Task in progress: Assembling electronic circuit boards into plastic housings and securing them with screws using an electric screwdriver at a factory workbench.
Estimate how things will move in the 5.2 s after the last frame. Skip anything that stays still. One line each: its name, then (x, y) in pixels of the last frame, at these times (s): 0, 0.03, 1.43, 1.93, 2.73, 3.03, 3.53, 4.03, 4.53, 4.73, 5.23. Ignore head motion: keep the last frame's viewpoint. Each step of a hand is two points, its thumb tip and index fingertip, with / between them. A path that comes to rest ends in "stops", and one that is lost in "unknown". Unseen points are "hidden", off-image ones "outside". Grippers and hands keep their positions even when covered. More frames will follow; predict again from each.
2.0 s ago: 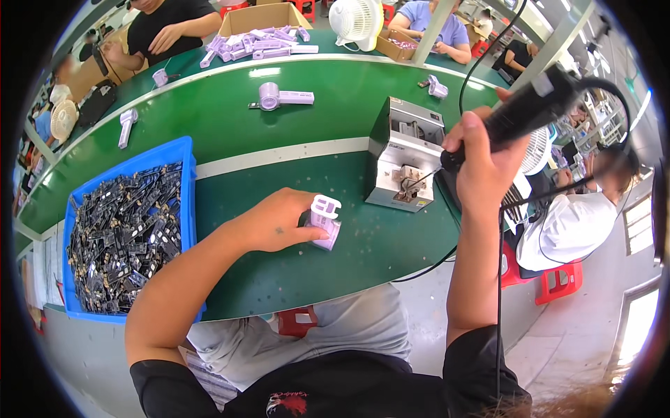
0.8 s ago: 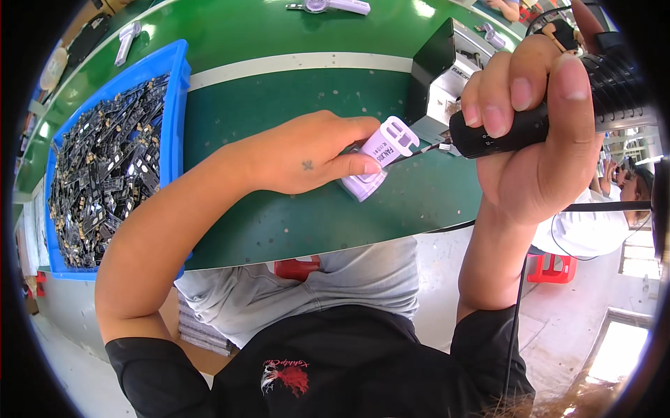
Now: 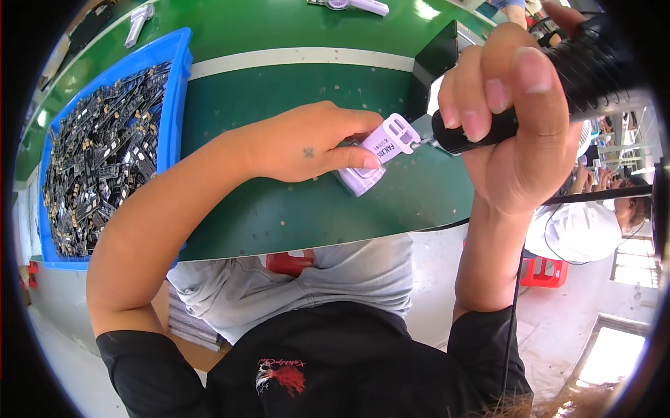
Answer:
black electric screwdriver: (544, 94) (544, 91) (562, 114) stops
lilac plastic fan housing: (377, 155) (376, 154) (315, 131) (256, 130) (281, 125) (292, 126) (302, 126) (319, 105) stops
narrow black circuit board: hidden hidden hidden hidden hidden (86, 150) (262, 102) (291, 109) (299, 105) stops
left hand: (375, 162)/(375, 147) (374, 162)/(376, 147) (331, 115)/(345, 121) (257, 118)/(259, 122) (95, 125)/(79, 117) (94, 152)/(84, 149) (259, 111)/(249, 97) (276, 131)/(282, 117) (283, 126)/(292, 105) (282, 129)/(289, 107) (283, 124)/(294, 111)
right hand: (521, 10)/outside (511, 8)/outside (348, 126)/(340, 113) (288, 139)/(280, 123) (290, 122)/(291, 120) (292, 120)/(286, 120) (290, 126)/(292, 124) (293, 128)/(295, 124) (297, 125)/(300, 122) (297, 125)/(300, 119) (302, 123)/(303, 122)

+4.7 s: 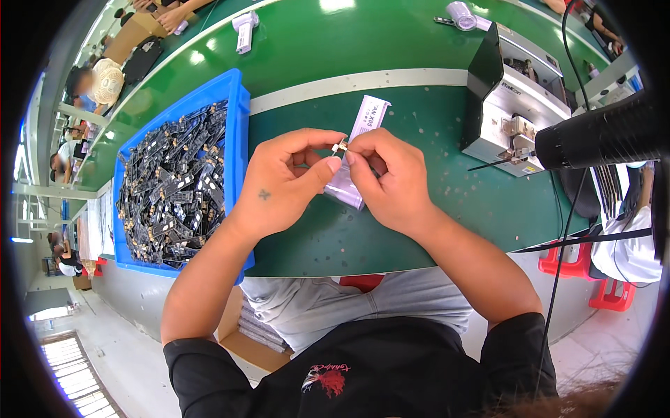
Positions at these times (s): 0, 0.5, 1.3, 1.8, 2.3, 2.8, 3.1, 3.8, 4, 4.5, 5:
black electric screwdriver: (604, 136) (604, 136) (604, 136) (604, 136) (604, 136) (631, 89) hidden (626, 165) (591, 173) (556, 154) (557, 147)
lilac plastic fan housing: (358, 152) (356, 151) (365, 109) (375, 15) stops
lilac plastic fan housing: (245, 30) (245, 30) (245, 30) (245, 30) (291, 28) (406, 129) (404, 137) (429, 185) stops
narrow black circuit board: (337, 152) (337, 153) (351, 50) (357, 14) stops
left hand: (336, 164)/(342, 142) (336, 160)/(346, 145) (363, 139)/(362, 97) (289, 25)/(260, 24) (279, 4)/outside (404, 75)/(412, 83) (412, 112)/(413, 102) (423, 191)/(441, 161) (422, 189)/(442, 159) (431, 190)/(441, 165) (427, 189)/(445, 157)
right hand: (351, 158)/(352, 153) (356, 156)/(356, 156) (375, 140)/(386, 127) (345, 159)/(353, 150) (337, 178)/(344, 169) (598, 101)/(587, 34) unknown

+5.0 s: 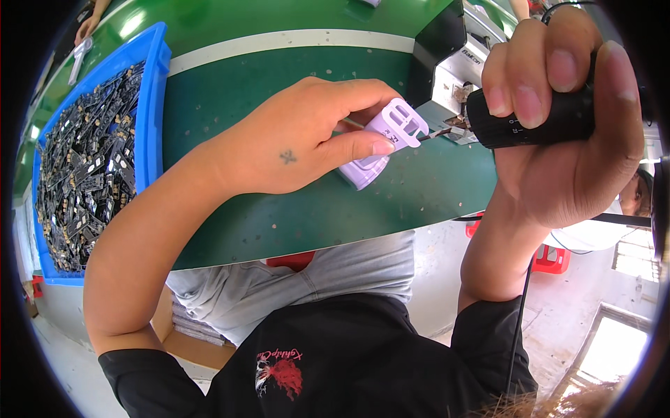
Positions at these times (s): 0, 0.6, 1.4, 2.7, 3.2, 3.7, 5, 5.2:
black electric screwdriver: (567, 109) (574, 90) (570, 120) stops
lilac plastic fan housing: (382, 144) (382, 144) (353, 149) (247, 133) (252, 142) (273, 108) stops
narrow black circuit board: hidden hidden hidden (110, 113) (171, 81) (230, 63) (259, 122) (259, 114)
left hand: (379, 149)/(398, 116) (388, 145)/(397, 122) (348, 94)/(377, 88) (110, 120)/(107, 108) (241, 86)/(238, 73) (228, 66)/(240, 47) (274, 75)/(285, 75) (272, 73)/(283, 70)
right hand: (611, 96)/(560, 83) (609, 96)/(523, 49) (361, 130)/(370, 107) (258, 116)/(259, 111) (268, 106)/(267, 103) (294, 85)/(294, 83) (292, 83)/(298, 80) (290, 81)/(295, 78)

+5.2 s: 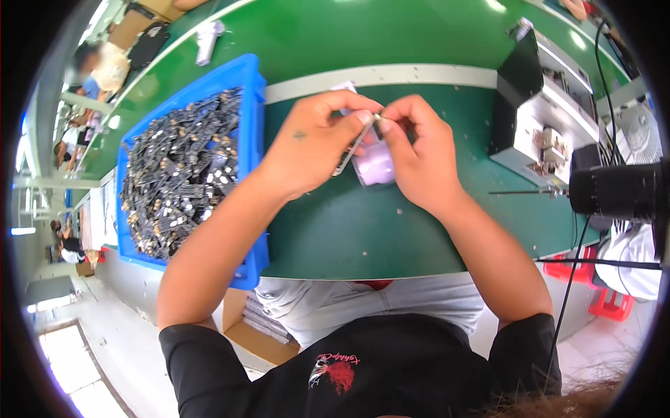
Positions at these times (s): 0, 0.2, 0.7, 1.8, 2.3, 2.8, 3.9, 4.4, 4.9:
black electric screwdriver: (621, 191) (621, 191) (621, 191) (621, 191) (621, 191) (621, 191) hidden hidden (546, 400)
lilac plastic fan housing: (367, 144) (377, 165) (363, 74) hidden hidden (417, 14) stops
lilac plastic fan housing: (207, 41) (207, 41) (207, 41) hidden hidden (377, 184) (419, 197) (436, 203) (437, 203)
narrow black circuit board: (355, 146) (376, 128) (366, 54) hidden hidden (381, 1) stops
left hand: (367, 116)/(377, 111) (389, 150)/(385, 109) (367, 107)/(377, 69) (231, 20)/(218, 20) unknown
right hand: (384, 123)/(388, 121) (397, 114)/(398, 109) (403, 105)/(412, 95) (374, 120)/(385, 112) (421, 120)/(426, 111) unknown

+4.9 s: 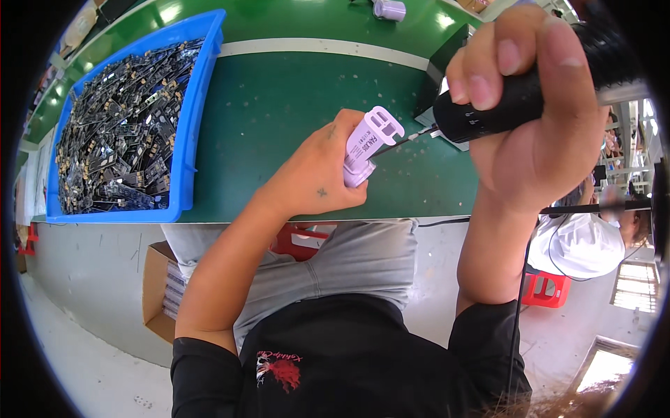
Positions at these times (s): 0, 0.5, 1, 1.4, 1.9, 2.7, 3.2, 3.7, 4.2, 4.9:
black electric screwdriver: (539, 89) (527, 82) (530, 80) (533, 82) (527, 81) (571, 99) (551, 102) stops
lilac plastic fan housing: (368, 146) (370, 145) (371, 145) (371, 145) (371, 145) (349, 132) (328, 169) (287, 123) (291, 144) (284, 144)
narrow black circuit board: hidden hidden hidden hidden hidden hidden hidden hidden (174, 146) (203, 86)
left hand: (362, 179)/(359, 124) (364, 181)/(360, 122) (364, 179)/(359, 125) (364, 181)/(358, 119) (365, 179)/(361, 122) (359, 183)/(358, 130) (349, 226)/(343, 128) (300, 176)/(266, 114) (172, 159)/(168, 144) (216, 91)/(203, 93)
right hand: (592, 59)/(537, 40) (548, 19)/outside (537, 10)/outside (532, 9)/outside outside unknown

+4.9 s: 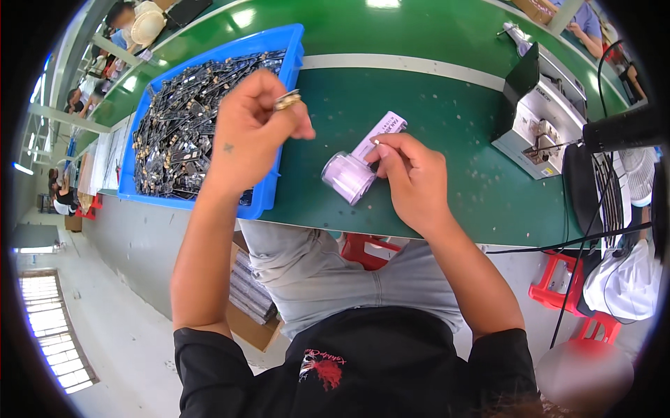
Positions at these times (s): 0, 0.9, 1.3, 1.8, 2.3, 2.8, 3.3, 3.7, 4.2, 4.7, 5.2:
lilac plastic fan housing: (363, 159) (365, 160) (368, 157) (372, 159) (386, 156) (395, 145) (402, 9) (394, 29) stops
narrow black circuit board: (286, 100) (365, 137) (369, 137) (374, 138) (389, 138) (376, 149) (381, 64) (382, 14) stops
left hand: (299, 107)/(286, 108) (359, 146)/(367, 123) (365, 148)/(375, 129) (372, 146)/(377, 135) (386, 141)/(391, 139) (379, 186)/(391, 140) (405, 18)/outside (385, 267)/(394, 244) (295, 334)/(279, 332) (287, 322)/(281, 321) (305, 291)/(296, 282)
right hand: (382, 149)/(374, 144) (381, 149)/(382, 148) (382, 148)/(387, 147) (386, 146)/(390, 144) (398, 142)/(400, 143) (422, 170)/(429, 163) (416, 176)/(424, 175) (425, 181)/(429, 178) (427, 152)/(440, 155) (435, 143)/(451, 149) (443, 135)/(459, 146)

